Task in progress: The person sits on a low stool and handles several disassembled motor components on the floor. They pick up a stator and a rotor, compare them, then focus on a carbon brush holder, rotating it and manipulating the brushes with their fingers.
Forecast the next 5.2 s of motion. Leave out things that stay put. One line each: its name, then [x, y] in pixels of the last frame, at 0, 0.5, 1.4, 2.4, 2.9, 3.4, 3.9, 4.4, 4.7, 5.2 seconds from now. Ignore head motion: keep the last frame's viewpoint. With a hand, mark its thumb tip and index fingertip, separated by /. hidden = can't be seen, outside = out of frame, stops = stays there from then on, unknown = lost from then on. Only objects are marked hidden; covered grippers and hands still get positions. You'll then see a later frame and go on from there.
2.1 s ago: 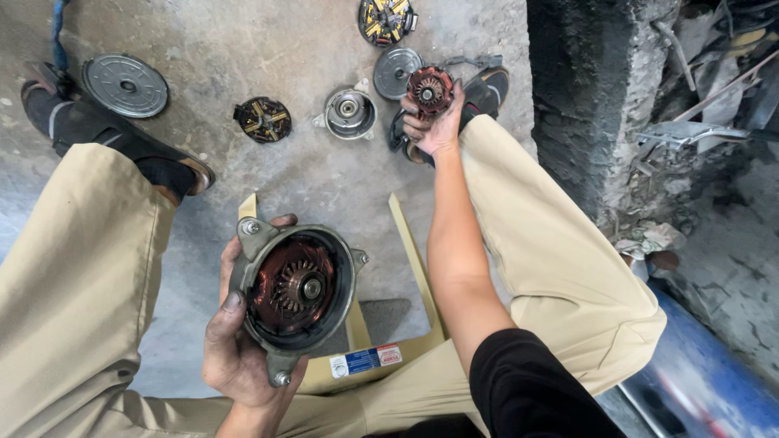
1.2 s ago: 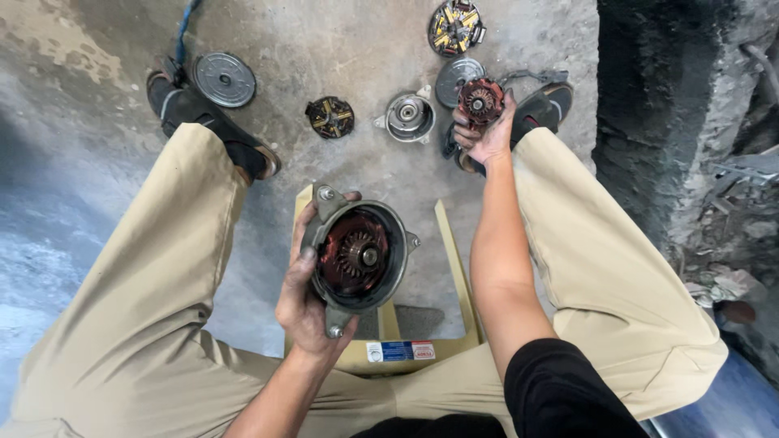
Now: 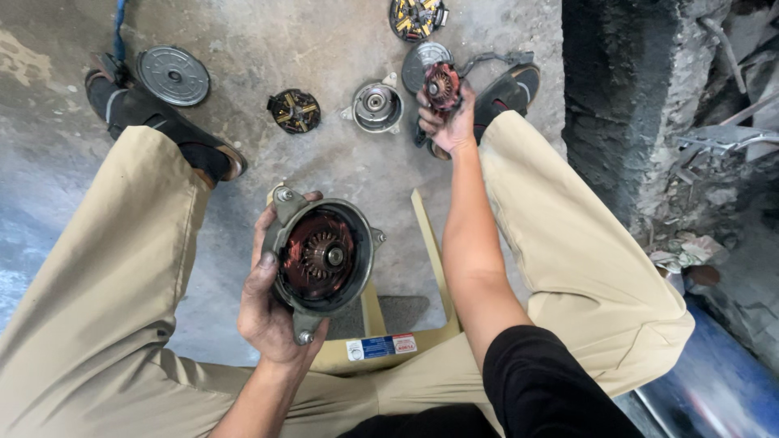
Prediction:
metal motor housing with copper armature inside: [323, 257] [326, 255] [345, 271] [345, 265] [376, 252] [411, 230] [325, 199] [231, 114] [207, 56] [190, 37]
copper-wound rotor: [441, 89] [444, 84] [442, 84] [443, 65] stops
left hand: [269, 257]/[281, 199] [278, 257]/[286, 198] [282, 272]/[308, 201] [286, 262]/[303, 198] [349, 251]/[338, 158] [415, 228]/[402, 159] [341, 186]/[315, 115] [244, 88]/[207, 59] [229, 33]/[174, 3] unknown
right hand: [467, 61]/[421, 70] [462, 62]/[427, 64] [464, 54]/[425, 65] [407, 68]/[468, 11] [427, 232]/[410, 159] [426, 220]/[445, 168] [359, 196]/[351, 143] [414, 160]/[408, 143] [414, 190]/[410, 171] [403, 204]/[399, 185]

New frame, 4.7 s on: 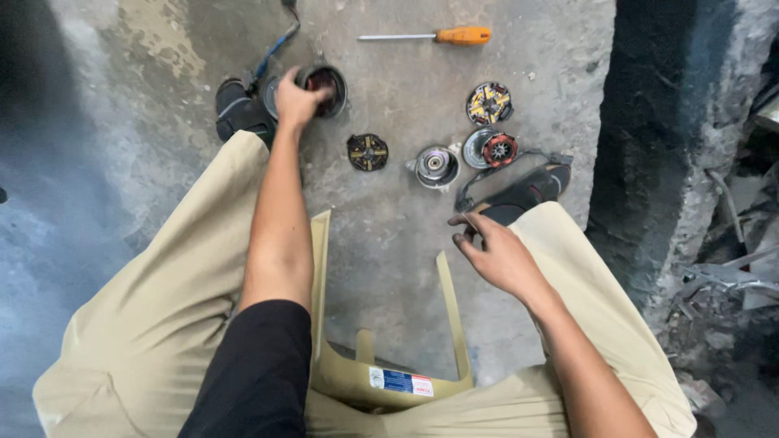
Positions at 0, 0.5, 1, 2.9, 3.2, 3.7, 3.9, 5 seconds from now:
metal motor housing with copper armature inside: [321, 92] [315, 76] [308, 60] stops
copper-wound rotor: [499, 150] [499, 150] [499, 150] [499, 150] [499, 150] [509, 153] [512, 192] [663, 264]
dark round brush holder: [368, 152] [368, 152] [368, 152] [330, 136] [308, 127] stops
right hand: [459, 239]/[457, 222] [449, 246]/[447, 230] [445, 245]/[445, 232] [541, 84]/[556, 59] [509, 153]/[536, 124] [478, 140]/[523, 106] [518, 161]/[502, 139] [720, 250]/[694, 221]

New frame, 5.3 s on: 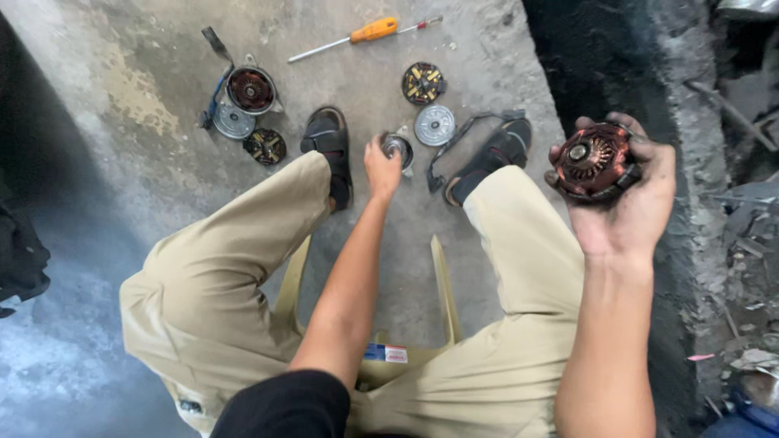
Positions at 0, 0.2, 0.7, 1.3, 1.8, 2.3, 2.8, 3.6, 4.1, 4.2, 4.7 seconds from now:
copper-wound rotor: [595, 162] [579, 161] [587, 182] [574, 188] [581, 185] [611, 162] [572, 193] [487, 398] [514, 424] [518, 358] [487, 186]
round brush holder with bright brass guides: [422, 84] [422, 84] [422, 84] [427, 84] [435, 83] [440, 90] [417, 214] [417, 318] [420, 326] [380, 296] [310, 150]
left hand: [399, 139]/[383, 119] [394, 106]/[380, 92] [427, 66]/[388, 64] [430, 69]/[392, 65] [441, 65]/[418, 62] [443, 81]/[426, 66] [407, 220]/[381, 189] [390, 306]/[377, 279] [388, 306]/[377, 283] [355, 281]/[348, 260] [287, 146]/[268, 121]
right hand: [639, 142]/[618, 115] [623, 146]/[599, 109] [626, 171]/[607, 139] [602, 181]/[588, 149] [609, 179]/[597, 144] [643, 140]/[631, 112] [631, 158]/[571, 134] [477, 371]/[482, 343] [506, 386]/[520, 366] [544, 339]/[551, 303] [496, 153]/[487, 139]

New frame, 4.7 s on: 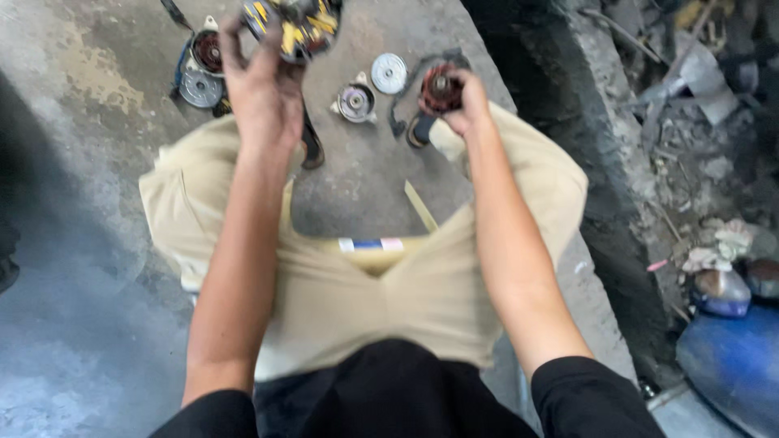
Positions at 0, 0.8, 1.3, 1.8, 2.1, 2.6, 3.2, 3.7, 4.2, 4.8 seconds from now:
copper-wound rotor: [443, 89] [389, 83] [389, 83] [389, 75] stops
round brush holder with bright brass guides: [292, 22] [313, 80] [315, 85] [344, 61] [394, 51] [433, 217] [434, 228] stops
left hand: [269, 33]/[248, 20] [296, 94]/[274, 83] [298, 98]/[275, 89] [326, 78]/[307, 65] [371, 91]/[352, 62] [405, 240]/[387, 218] [415, 257]/[397, 224] [401, 245]/[392, 215] [404, 250]/[397, 222] [402, 247]/[398, 220]
right hand: [445, 60]/[434, 53] [379, 75]/[385, 61] [379, 67]/[382, 56] [416, 25]/[416, 6] [404, 94]/[413, 55] [444, 242]/[455, 238] [449, 254]/[461, 247] [445, 251]/[459, 247] [447, 250]/[464, 249] [448, 248]/[459, 239]

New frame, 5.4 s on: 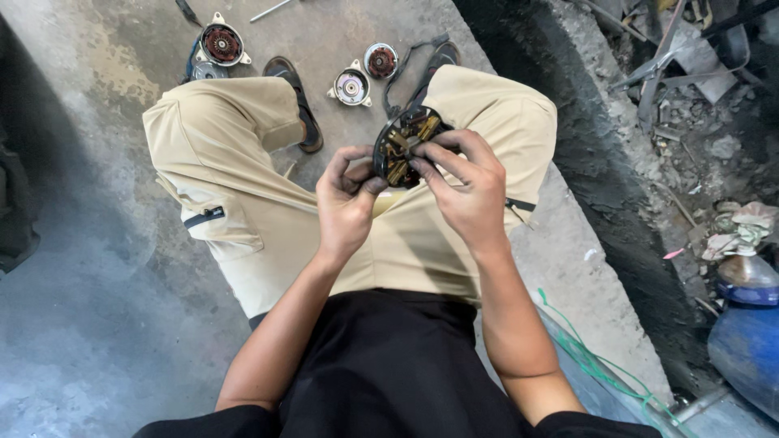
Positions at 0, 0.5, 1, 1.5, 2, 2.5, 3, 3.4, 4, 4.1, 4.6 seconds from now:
round brush holder with bright brass guides: [409, 146] [410, 152] [405, 151] [408, 148] [407, 150] [407, 146] [406, 145] [384, 143] [334, 140] [334, 140] [361, 136]
left hand: [386, 177]/[378, 153] [390, 180]/[380, 158] [387, 185]/[376, 166] [387, 178]/[377, 161] [385, 179]/[377, 159] [387, 177]/[379, 150] [384, 177]/[373, 149] [376, 189]/[363, 160] [325, 189]/[312, 152] [312, 186]/[303, 150] [337, 183]/[327, 131]
right hand: [417, 165]/[422, 147] [419, 166]/[419, 145] [419, 170]/[421, 150] [420, 161]/[422, 144] [416, 163]/[416, 147] [417, 160]/[420, 144] [407, 179]/[415, 151] [390, 193]/[401, 156] [350, 204]/[361, 162] [347, 208]/[355, 164] [414, 159]/[420, 130]

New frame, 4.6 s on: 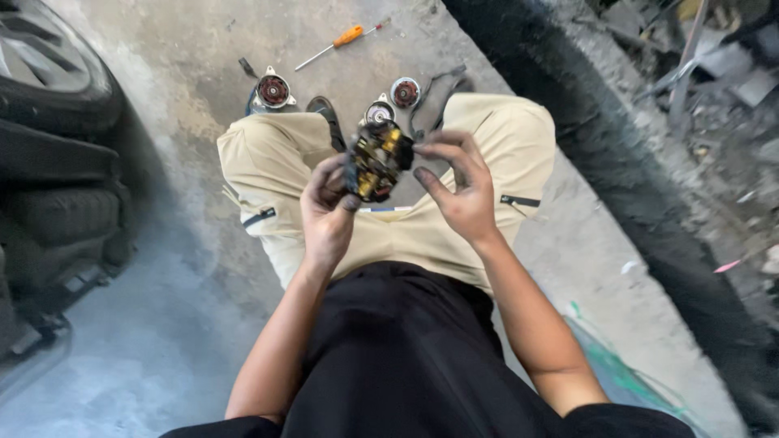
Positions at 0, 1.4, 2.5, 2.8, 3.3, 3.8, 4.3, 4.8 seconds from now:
round brush holder with bright brass guides: [376, 161] [380, 153] [390, 158] [395, 164] stops
left hand: [357, 198]/[350, 158] [338, 166]/[349, 141] [351, 162]/[368, 140] [358, 162]/[372, 140] [361, 165]/[375, 144] stops
right hand: [419, 177]/[422, 154] [403, 187]/[404, 164] [402, 179]/[404, 161] [404, 184]/[410, 167] [407, 184]/[410, 168] [415, 185]/[420, 174] [415, 183]/[418, 170] [406, 180]/[406, 165]

